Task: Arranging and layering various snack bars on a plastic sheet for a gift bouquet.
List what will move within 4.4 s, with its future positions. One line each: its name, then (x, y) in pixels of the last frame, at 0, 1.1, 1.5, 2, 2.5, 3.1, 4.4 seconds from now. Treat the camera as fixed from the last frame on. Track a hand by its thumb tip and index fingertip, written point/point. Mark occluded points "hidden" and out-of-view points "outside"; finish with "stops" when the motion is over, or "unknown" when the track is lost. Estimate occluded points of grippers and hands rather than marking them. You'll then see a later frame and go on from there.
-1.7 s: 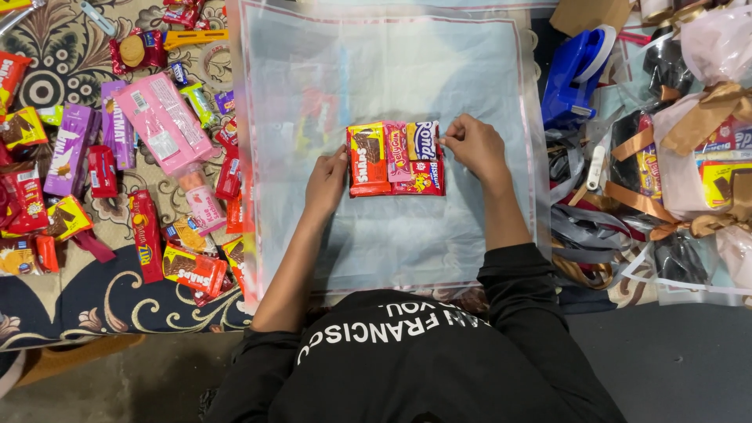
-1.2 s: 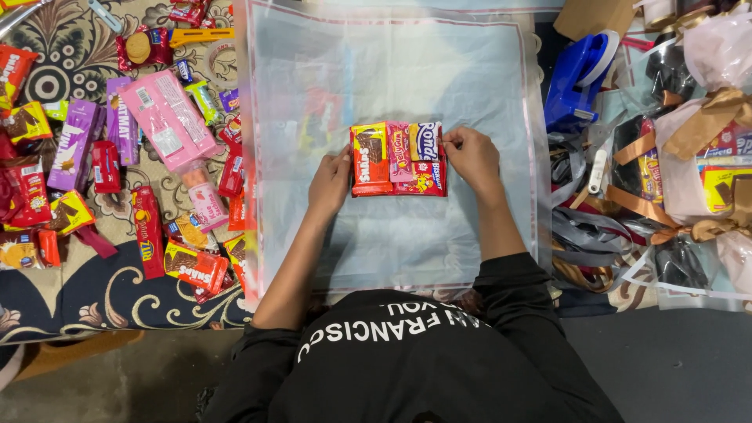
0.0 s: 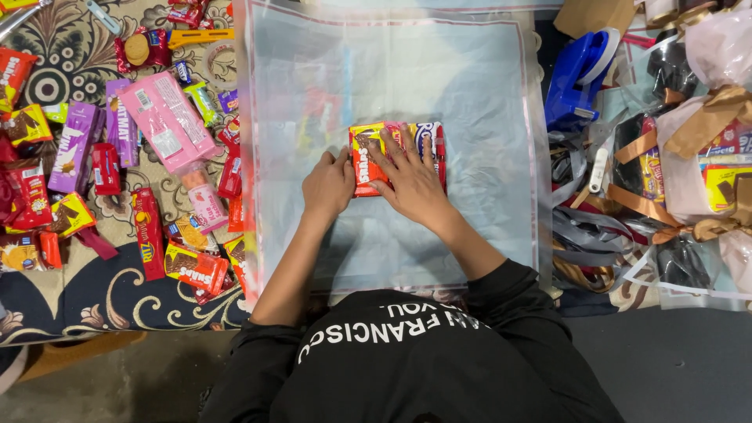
strip of clear tape: hidden hidden hidden hidden hidden (597, 98) (559, 174)
left hand: (348, 163)/(346, 150) (348, 156)/(354, 141) (350, 155)/(350, 138) (355, 155)/(351, 138) (389, 146)/(391, 122) (543, 149)/(555, 147) (572, 122)/(569, 121)
right hand: (371, 181)/(369, 146) (377, 179)/(380, 141) (441, 142)/(451, 131) (453, 143)/(456, 130) (613, 121)/(611, 118) (596, 110)/(596, 121) (556, 225)/(547, 239)

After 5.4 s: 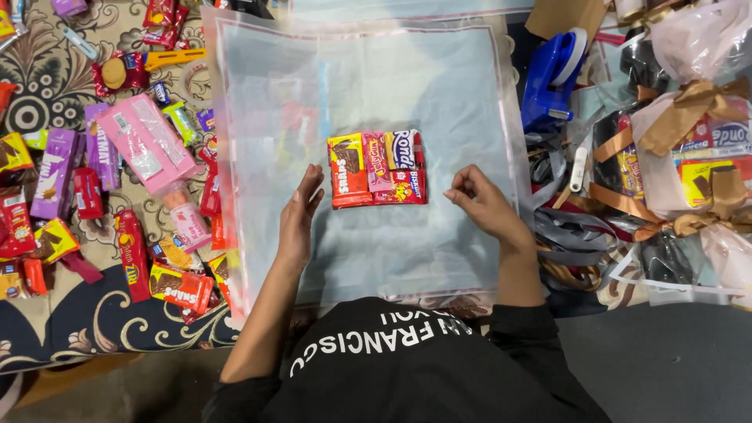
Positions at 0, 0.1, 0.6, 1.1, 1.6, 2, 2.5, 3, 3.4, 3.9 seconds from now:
strip of clear tape: (385, 195) (379, 191) (376, 178) (377, 183) (380, 191) (380, 192) (381, 187) (380, 184) (381, 183) hidden
left hand: (299, 192)/(312, 168) (300, 199)/(307, 173) (314, 204)/(310, 179) (320, 202)/(316, 181) (340, 204)/(320, 180) (344, 207)/(320, 179) (338, 207)/(319, 177) (339, 207)/(324, 178) (340, 207)/(335, 180) (342, 206)/(336, 179)
right hand: (447, 191)/(452, 186) (442, 185)/(448, 181) (438, 171)/(444, 167) (434, 173)/(443, 169) (415, 203)/(439, 171) (415, 202)/(436, 175) (435, 173)/(442, 168) (428, 175)/(431, 167) (429, 174)/(439, 170) (453, 173)/(451, 167)

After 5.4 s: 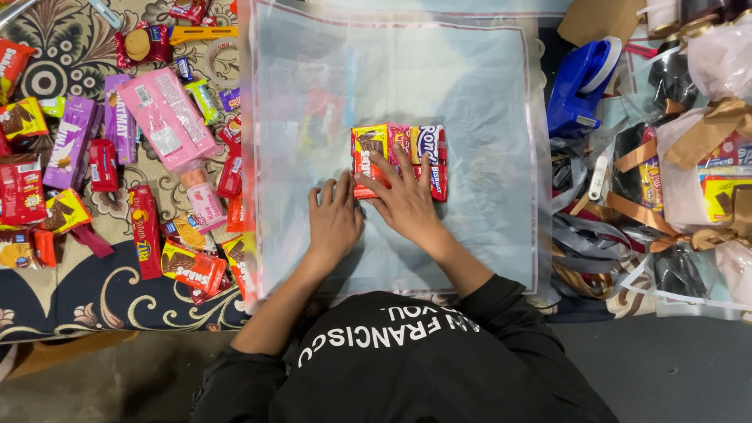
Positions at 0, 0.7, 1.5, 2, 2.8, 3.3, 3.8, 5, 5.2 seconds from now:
left hand: (357, 210)/(352, 179) (349, 191)/(349, 174) (377, 140)/(369, 111) (433, 136)/(435, 132) (378, 102)/(385, 84) (430, 214)/(442, 177) (441, 198)/(444, 165) (406, 192)/(387, 145) (410, 198)/(389, 148)
right hand: (370, 197)/(356, 177) (368, 204)/(362, 170) (418, 189)/(437, 152) (402, 203)/(396, 177) (455, 179)/(461, 149) (453, 126)/(440, 118) (426, 124)/(419, 129) (422, 157)/(424, 133) (421, 152)/(424, 130)

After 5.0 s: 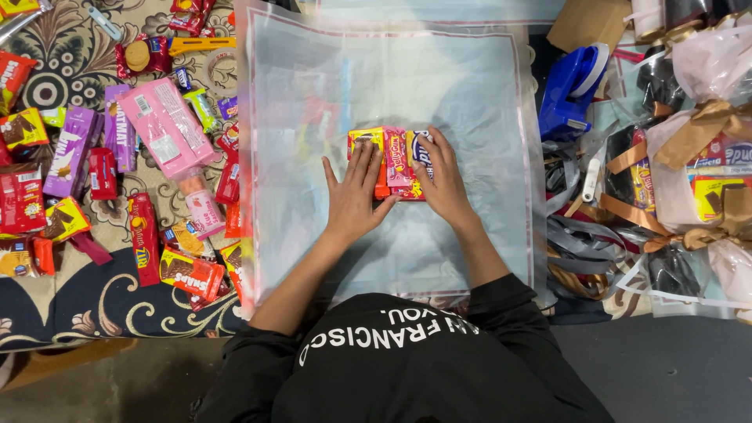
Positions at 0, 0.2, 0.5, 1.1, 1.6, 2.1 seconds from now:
left hand: (401, 196)/(382, 150) (405, 201)/(384, 153) (401, 198)/(390, 158) (401, 196)/(389, 157) (397, 203)/(387, 165) (390, 210)/(372, 169)
right hand: (417, 161)/(418, 138) (415, 157)/(418, 135) (391, 161)/(388, 143) (391, 154)/(388, 136) (406, 174)/(405, 168) (406, 188)/(407, 183)

